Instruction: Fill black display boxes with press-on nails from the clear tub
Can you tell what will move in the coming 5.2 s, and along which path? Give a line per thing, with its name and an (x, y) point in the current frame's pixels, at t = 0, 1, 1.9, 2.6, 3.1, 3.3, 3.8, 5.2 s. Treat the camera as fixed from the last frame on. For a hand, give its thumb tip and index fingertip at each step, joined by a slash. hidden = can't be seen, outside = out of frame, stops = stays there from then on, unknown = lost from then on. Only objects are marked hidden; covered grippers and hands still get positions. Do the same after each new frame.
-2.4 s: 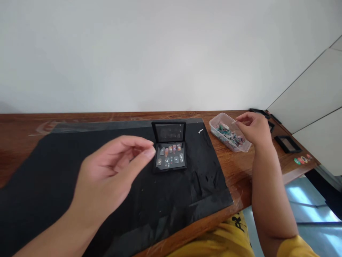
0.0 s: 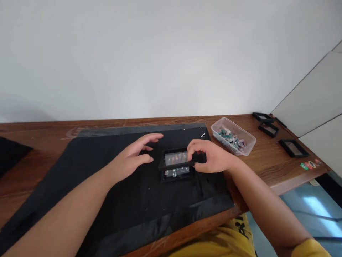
black display box filled with nails: (176, 164) (177, 165) (178, 166) (178, 166) (178, 165) (180, 162) (184, 134) (171, 148)
left hand: (153, 152)/(163, 137) (165, 183)/(171, 149) (166, 183)/(172, 149) (165, 183)/(171, 149) (165, 185)/(171, 147) (163, 184)/(166, 139) (163, 162)/(177, 152) (178, 161)/(178, 162)
right hand: (195, 165)/(191, 163) (183, 180)/(176, 145) (180, 185)/(173, 146) (180, 185)/(173, 150) (182, 185)/(173, 148) (186, 178)/(175, 144) (184, 154)/(189, 122) (176, 165)/(175, 135)

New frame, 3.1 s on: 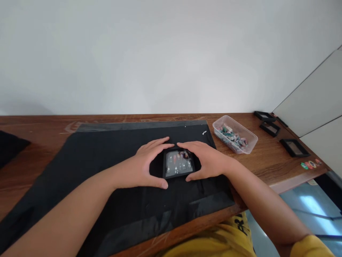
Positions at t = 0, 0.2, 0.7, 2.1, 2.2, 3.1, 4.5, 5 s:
black display box filled with nails: (179, 163) (181, 159) (186, 132) (174, 145) (174, 145) (173, 147) (178, 152) (179, 154)
left hand: (165, 182)/(171, 144) (164, 181)/(167, 136) (164, 159)/(178, 150) (179, 159)/(179, 159) (180, 159)/(179, 158) (176, 157)/(175, 156) (172, 143)/(171, 166) (164, 141)/(159, 176)
right hand: (183, 182)/(174, 145) (187, 175)/(176, 141) (186, 152)/(191, 120) (177, 162)/(177, 132) (177, 162)/(177, 131) (173, 165)/(175, 134) (172, 168)/(177, 137) (180, 155)/(180, 141)

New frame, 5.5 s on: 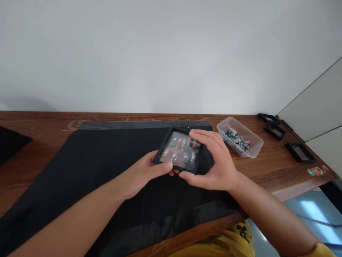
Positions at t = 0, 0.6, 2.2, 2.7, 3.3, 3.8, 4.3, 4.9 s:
black display box filled with nails: (180, 151) (177, 150) (181, 156) (180, 158) (177, 158) (176, 161) (178, 159) (180, 162)
left hand: (179, 163)/(176, 160) (183, 166)/(182, 161) (180, 151)/(182, 159) (181, 154)/(185, 153) (177, 168)/(176, 141) (177, 169)/(177, 146) (182, 174)/(171, 134) (180, 175)/(177, 138)
right hand: (179, 172)/(182, 134) (185, 168)/(177, 147) (181, 171)/(185, 136) (180, 177)/(185, 137) (178, 181)/(184, 134) (181, 171)/(187, 135) (183, 178)/(178, 147) (181, 171)/(174, 145)

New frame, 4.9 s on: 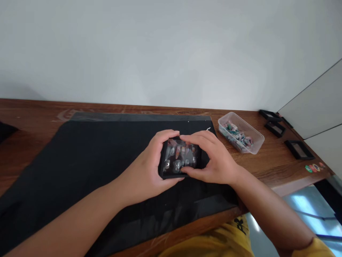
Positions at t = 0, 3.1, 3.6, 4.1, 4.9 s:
empty black display box: (275, 128) (275, 128) (271, 129) (268, 130) (273, 128)
right hand: (181, 166)/(174, 139) (189, 149)/(188, 127) (272, 119)/(284, 106) (265, 135)/(265, 134) (279, 135)/(275, 136)

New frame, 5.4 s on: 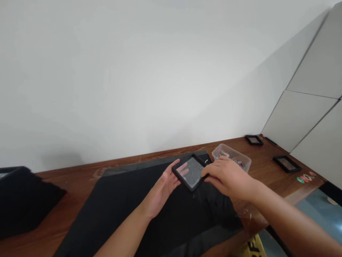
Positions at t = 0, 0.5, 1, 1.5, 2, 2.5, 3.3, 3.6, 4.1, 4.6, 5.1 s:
empty black display box: (190, 173) (167, 175) (176, 177) (178, 176) (179, 173) (178, 176) (187, 183) (189, 189) (183, 181) (191, 168) (187, 177)
left hand: (167, 168)/(183, 158) (161, 176)/(180, 155) (188, 187)/(182, 164) (185, 189)/(185, 163) (180, 178)/(183, 162) (181, 180)/(185, 163) (194, 207)/(191, 171) (190, 214)/(192, 174) (181, 189)/(177, 168) (188, 185)/(173, 164) (184, 178)/(175, 187)
right hand: (205, 177)/(201, 180) (176, 185)/(177, 180) (173, 203)/(180, 159) (176, 203)/(181, 157) (174, 200)/(181, 157) (176, 210)/(178, 158) (184, 192)/(189, 175) (185, 193)/(191, 175) (188, 168)/(181, 164) (182, 194)/(181, 161) (186, 193)/(180, 162)

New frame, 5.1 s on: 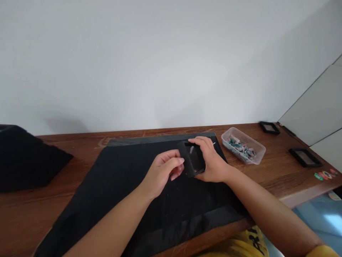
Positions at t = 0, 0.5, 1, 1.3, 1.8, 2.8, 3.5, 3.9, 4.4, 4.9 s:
empty black display box: (192, 158) (192, 164) (193, 167) (192, 168) (193, 166) (188, 172) (191, 170) stops
left hand: (189, 160)/(178, 168) (191, 165)/(183, 168) (191, 167)/(183, 170) (189, 168)/(182, 170) (188, 167)/(173, 173) (184, 193)/(164, 201) (188, 187)/(167, 196) (187, 186)/(166, 195) (188, 191)/(166, 193) (189, 189)/(167, 191)
right hand: (189, 174)/(185, 142) (190, 178)/(182, 149) (182, 200)/(182, 154) (185, 204)/(184, 154) (194, 189)/(191, 149) (192, 152)/(192, 151) (203, 140)/(204, 134) (232, 135)/(231, 132) (229, 146)/(227, 142) (230, 136)/(229, 137)

